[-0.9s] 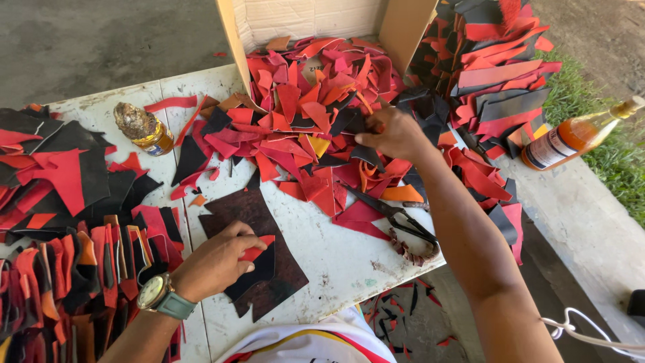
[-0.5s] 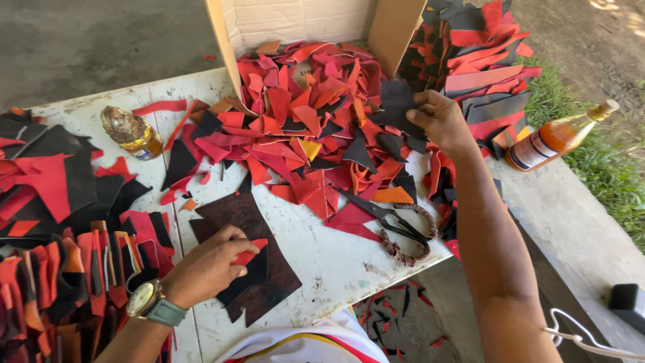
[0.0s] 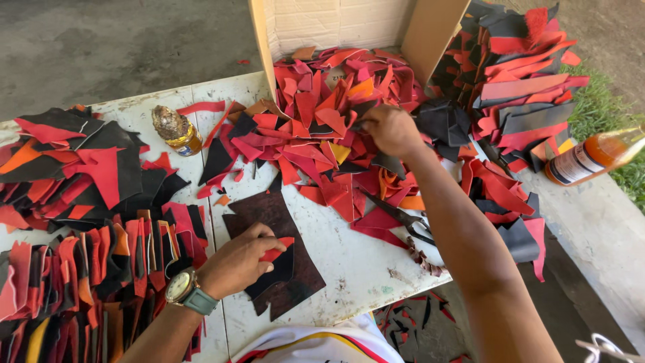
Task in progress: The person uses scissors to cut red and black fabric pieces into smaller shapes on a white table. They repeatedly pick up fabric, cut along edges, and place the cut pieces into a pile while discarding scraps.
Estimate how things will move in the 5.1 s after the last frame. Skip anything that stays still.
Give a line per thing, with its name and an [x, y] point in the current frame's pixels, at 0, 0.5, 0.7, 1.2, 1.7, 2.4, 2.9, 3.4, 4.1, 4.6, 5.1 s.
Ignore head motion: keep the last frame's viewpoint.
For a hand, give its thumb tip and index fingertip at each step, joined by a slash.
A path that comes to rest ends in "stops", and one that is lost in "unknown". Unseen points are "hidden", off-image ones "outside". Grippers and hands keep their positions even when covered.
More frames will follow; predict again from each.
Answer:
large black triangular fabric piece: [216, 161] [216, 161] [216, 161] [216, 161] [216, 161] [216, 161] [272, 207] [328, 251] [322, 202] [334, 254] [310, 243]
small dark gray fabric scrap: hidden hidden hidden [385, 98] [407, 111] [424, 137] stops
right hand: [363, 125]/[365, 120] [412, 114]/[416, 101] [334, 124]/[336, 118] [392, 95]/[392, 87] [416, 120]/[424, 94] [276, 144]/[274, 140] [216, 157]/[200, 152] [319, 240]/[317, 222] [333, 214]/[333, 195] [335, 243]/[338, 240] [320, 242]/[326, 238]

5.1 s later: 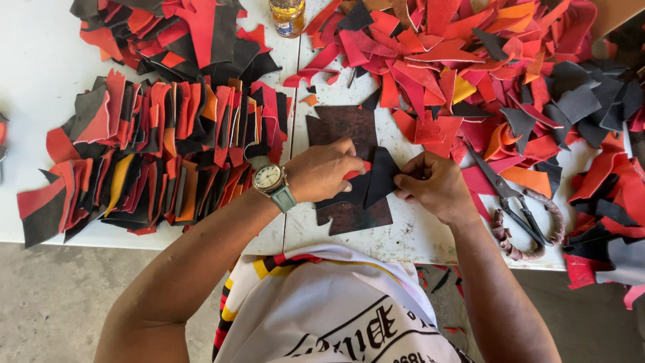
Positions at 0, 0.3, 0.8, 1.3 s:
large black triangular fabric piece: [381, 176] [380, 191] [374, 199] [377, 199]
left hand: [347, 192]/[361, 174] [347, 191]/[364, 176] [348, 187]/[374, 185] [348, 191]/[373, 183]
right hand: [398, 179]/[404, 177] [398, 194]/[401, 181] [391, 201]/[393, 186] [402, 212]/[405, 188]

